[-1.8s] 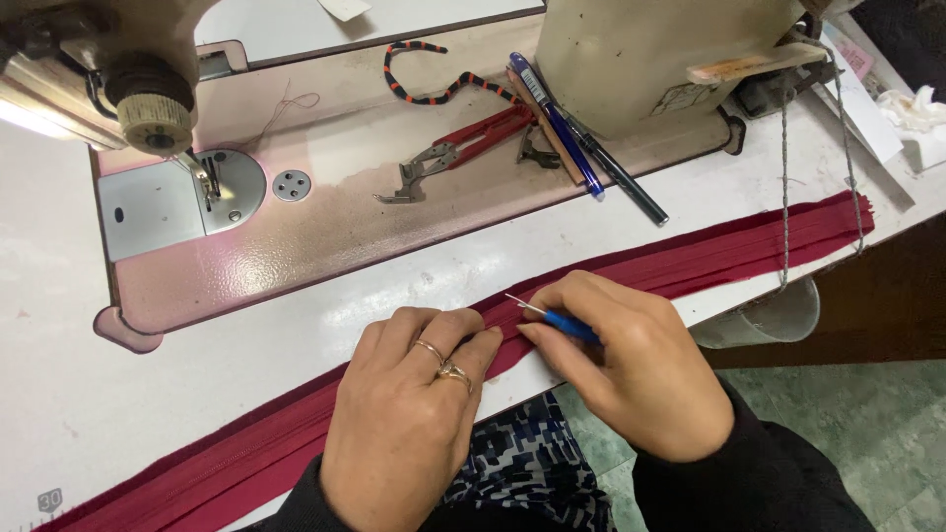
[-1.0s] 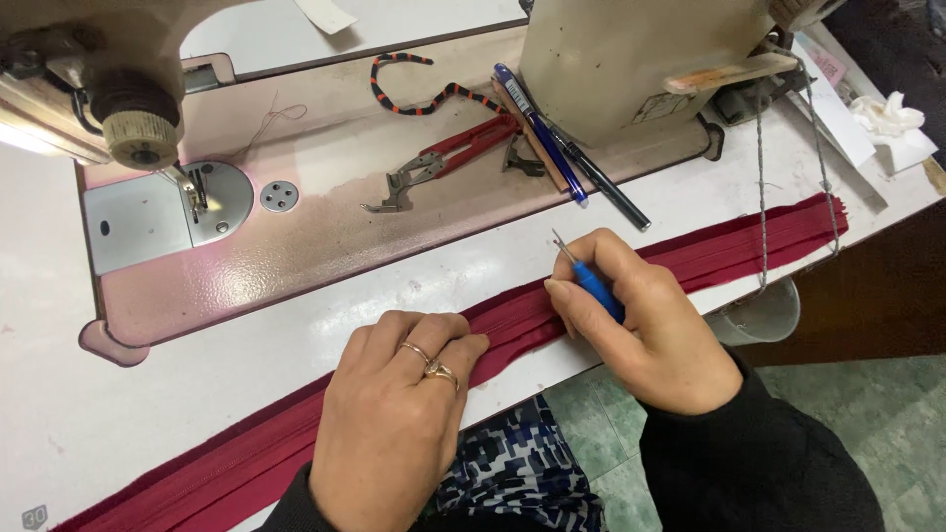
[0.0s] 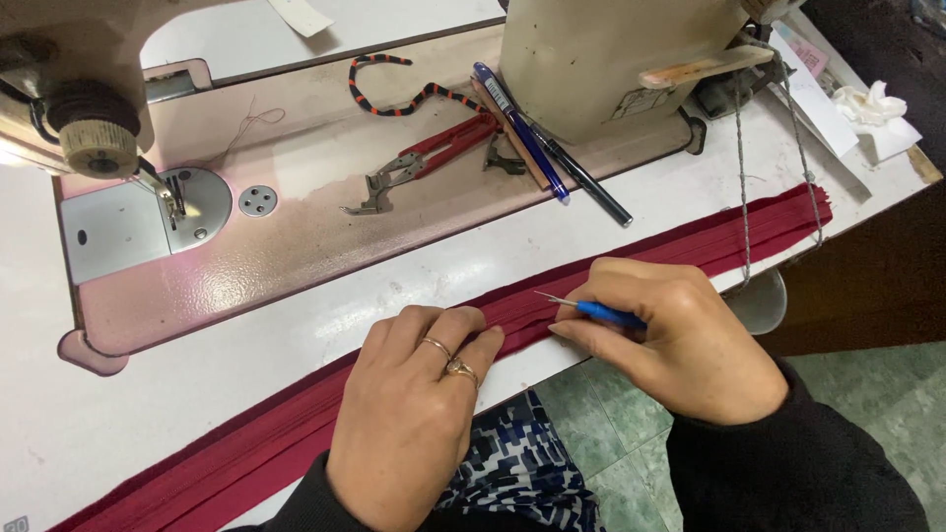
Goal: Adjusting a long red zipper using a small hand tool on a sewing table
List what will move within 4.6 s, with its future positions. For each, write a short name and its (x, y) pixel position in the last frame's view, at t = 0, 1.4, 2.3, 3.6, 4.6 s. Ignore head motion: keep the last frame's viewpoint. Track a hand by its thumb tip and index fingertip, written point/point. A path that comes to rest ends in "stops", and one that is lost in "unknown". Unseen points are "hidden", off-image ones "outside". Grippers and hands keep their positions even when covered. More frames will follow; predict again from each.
long red zipper on fabric strip: (506, 318) (526, 312) (505, 340) (507, 330) (503, 337)
blue-handled seam ripper: (594, 310) (606, 312) (589, 310) (600, 331) (575, 310)
left hand: (482, 355)/(495, 324) (488, 335)/(496, 334) (533, 337)/(506, 322) (493, 306)/(500, 332) (497, 315)/(503, 328)
right hand: (550, 328)/(567, 328) (564, 319)/(559, 298) (556, 310)/(557, 303) (557, 316)/(528, 294) (524, 326)/(517, 307)

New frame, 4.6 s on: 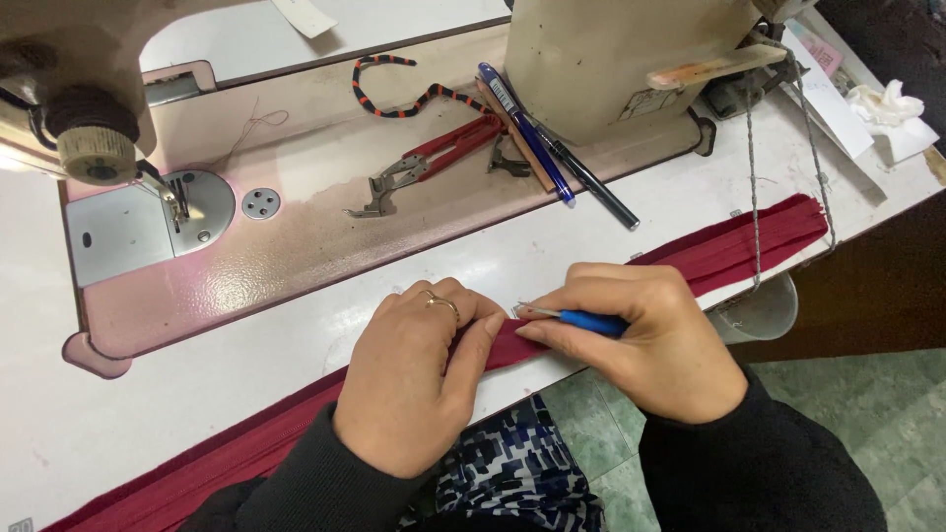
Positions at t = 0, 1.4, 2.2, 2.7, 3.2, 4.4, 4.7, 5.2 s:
long red zipper on fabric strip: (503, 344) (469, 355) (460, 354) (457, 371) (391, 397) (375, 346) (432, 335) (427, 341)
blue-handled seam ripper: (576, 318) (678, 282) (671, 307) (657, 312) (636, 292) (595, 304) (505, 334) (497, 323)
left hand: (496, 321)/(503, 334) (447, 343)/(447, 351) (437, 335)/(436, 341) (434, 363)/(432, 336) (158, 511)/(128, 508) (337, 380)/(343, 360) (419, 350)/(405, 349) (416, 323)/(398, 337)
right hand: (523, 334)/(517, 314) (653, 291)/(657, 282) (616, 308)/(616, 315) (616, 312)/(615, 307) (597, 310)/(599, 288) (550, 322)/(554, 302) (472, 349)/(468, 328) (465, 337)/(471, 329)

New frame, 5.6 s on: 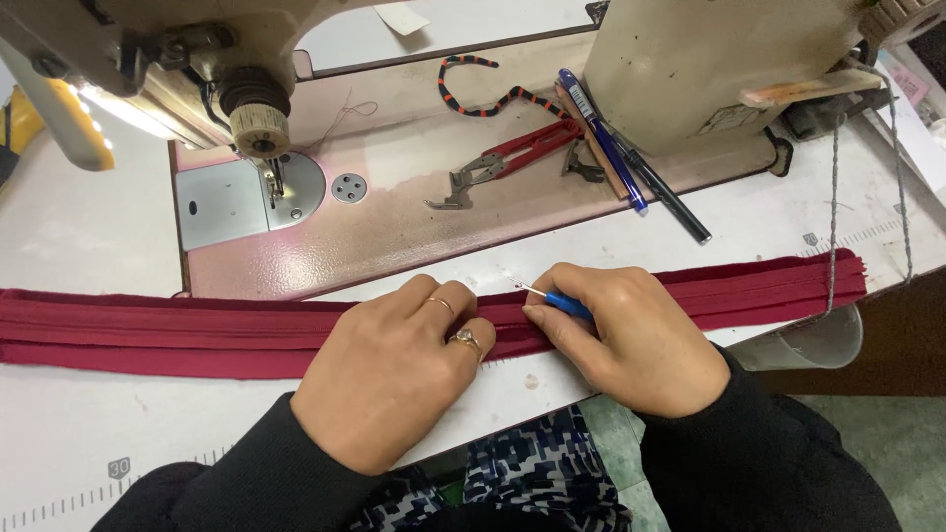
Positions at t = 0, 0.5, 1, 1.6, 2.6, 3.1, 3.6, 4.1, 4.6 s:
blue-handled seam ripper: (559, 301) (559, 300) (561, 300) (555, 302) (674, 322) (628, 356) (583, 328) (597, 320) (665, 307)
left hand: (465, 333)/(459, 341) (471, 333)/(469, 334) (467, 317)/(466, 317) (497, 333)/(476, 301) (526, 402)/(505, 332) (539, 389)/(539, 341) (526, 383)/(542, 341) (524, 378)/(538, 342) (522, 373)/(539, 345)
right hand: (530, 310)/(535, 316) (530, 309)/(537, 316) (529, 317)/(531, 317) (529, 313)/(533, 313) (631, 319)/(613, 299) (599, 354)/(599, 337) (562, 337)/(567, 330) (579, 334)/(592, 338) (630, 324)/(637, 320)

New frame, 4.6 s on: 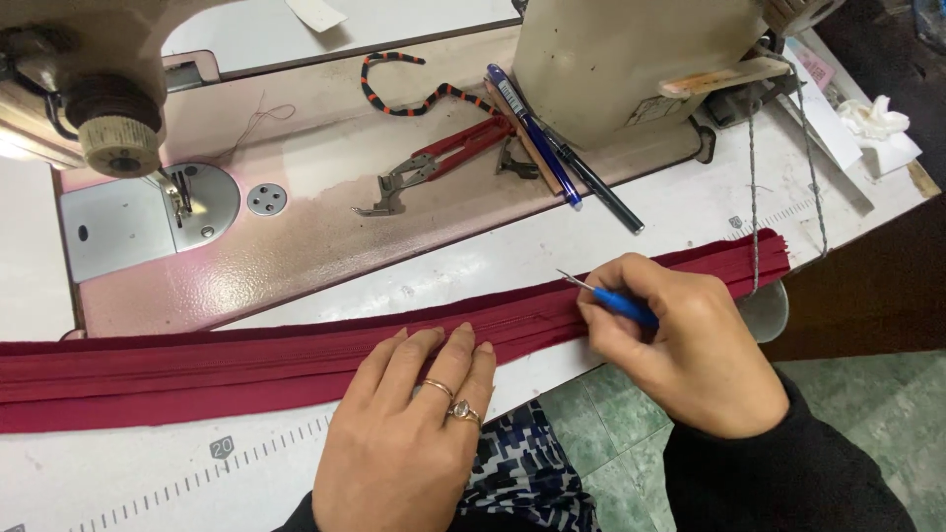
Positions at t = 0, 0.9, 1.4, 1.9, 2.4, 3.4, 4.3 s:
long red zipper on fabric strip: (440, 318) (441, 319) (445, 318) (442, 318) (442, 318) (467, 307) (470, 307)
blue-handled seam ripper: (609, 299) (618, 298) (535, 337) (616, 296) (596, 294) (603, 309) (619, 302)
left hand: (472, 380)/(488, 348) (467, 378)/(484, 349) (473, 377)/(485, 345) (459, 381)/(482, 347) (460, 384)/(481, 346) (525, 360)/(534, 330) (522, 363)/(536, 333)
right hand: (577, 318)/(584, 313) (591, 315)/(597, 312) (525, 350)/(531, 340) (589, 312)/(594, 307) (567, 305)/(574, 300) (557, 337)/(563, 301) (580, 311)/(584, 301)

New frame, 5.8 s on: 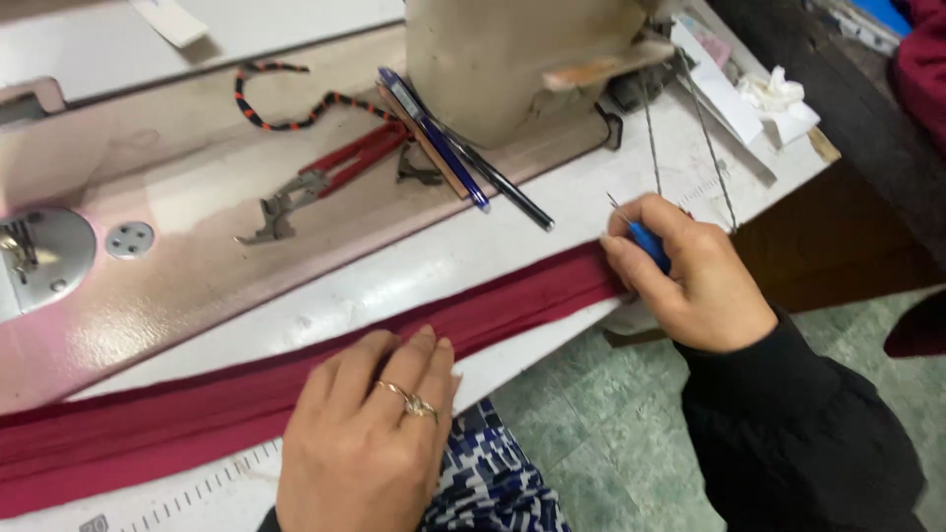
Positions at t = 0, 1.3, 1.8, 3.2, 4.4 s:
blue-handled seam ripper: (640, 236) (745, 279) (752, 275) (774, 251) (776, 253)
left hand: (458, 363)/(445, 342) (446, 366)/(437, 350) (445, 365)/(439, 350) (440, 368)/(433, 357) (445, 365)/(439, 350)
right hand: (611, 241)/(613, 246) (711, 272)/(693, 268) (697, 274)/(701, 274) (733, 240)/(734, 242) (727, 248)/(740, 252)

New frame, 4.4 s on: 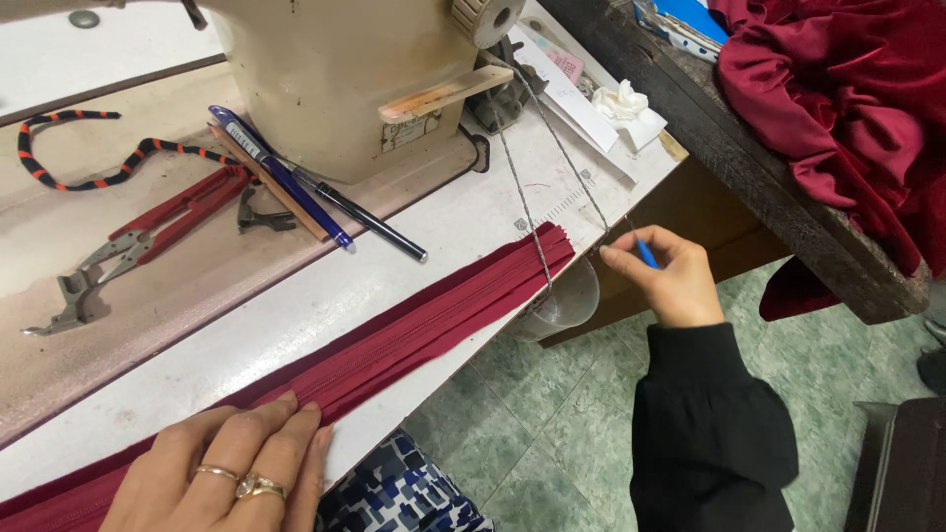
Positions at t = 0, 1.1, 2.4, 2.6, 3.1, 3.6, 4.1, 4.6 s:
long red zipper on fabric strip: (254, 396) (246, 400) (332, 358) (337, 354) (337, 357) (339, 357) (373, 357) (376, 357)
blue-handled seam ripper: (645, 251) (672, 251) (639, 225) (634, 231) (623, 265) (653, 252) (475, 335) (455, 330)
left hand: (325, 426)/(315, 411) (320, 429)/(308, 411) (319, 397)/(342, 358) (320, 395)/(341, 358) (336, 373)/(344, 363) (325, 385)/(344, 363) (335, 356)/(340, 373) (358, 352)/(351, 358)
right hand: (604, 251)/(616, 254) (683, 207)/(634, 189) (618, 212)/(596, 233) (614, 234)/(596, 256) (581, 269)/(586, 274) (653, 213)/(625, 218) (452, 336)/(443, 332) (419, 339)/(413, 316)

